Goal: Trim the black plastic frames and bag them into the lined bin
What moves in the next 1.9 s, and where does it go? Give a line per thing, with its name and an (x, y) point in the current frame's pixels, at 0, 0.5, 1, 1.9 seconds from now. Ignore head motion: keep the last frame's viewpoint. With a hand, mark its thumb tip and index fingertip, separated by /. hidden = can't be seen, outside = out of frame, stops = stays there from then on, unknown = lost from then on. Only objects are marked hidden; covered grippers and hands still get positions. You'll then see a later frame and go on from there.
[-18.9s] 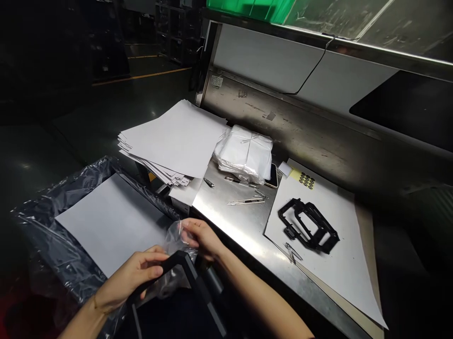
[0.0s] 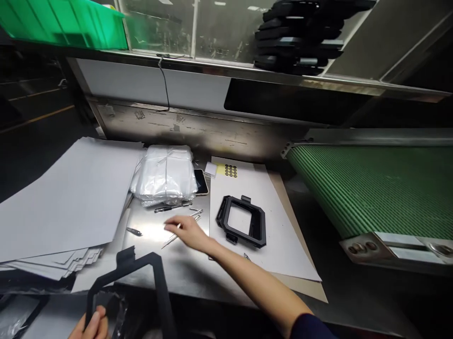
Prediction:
black plastic frame: hidden hidden (127, 301) outside
clear plastic bag: hidden (167, 179) (170, 214) outside
right hand: (166, 227)/(163, 228) (172, 190)/(173, 187) (155, 244)/(164, 245) (113, 314)/(133, 304)

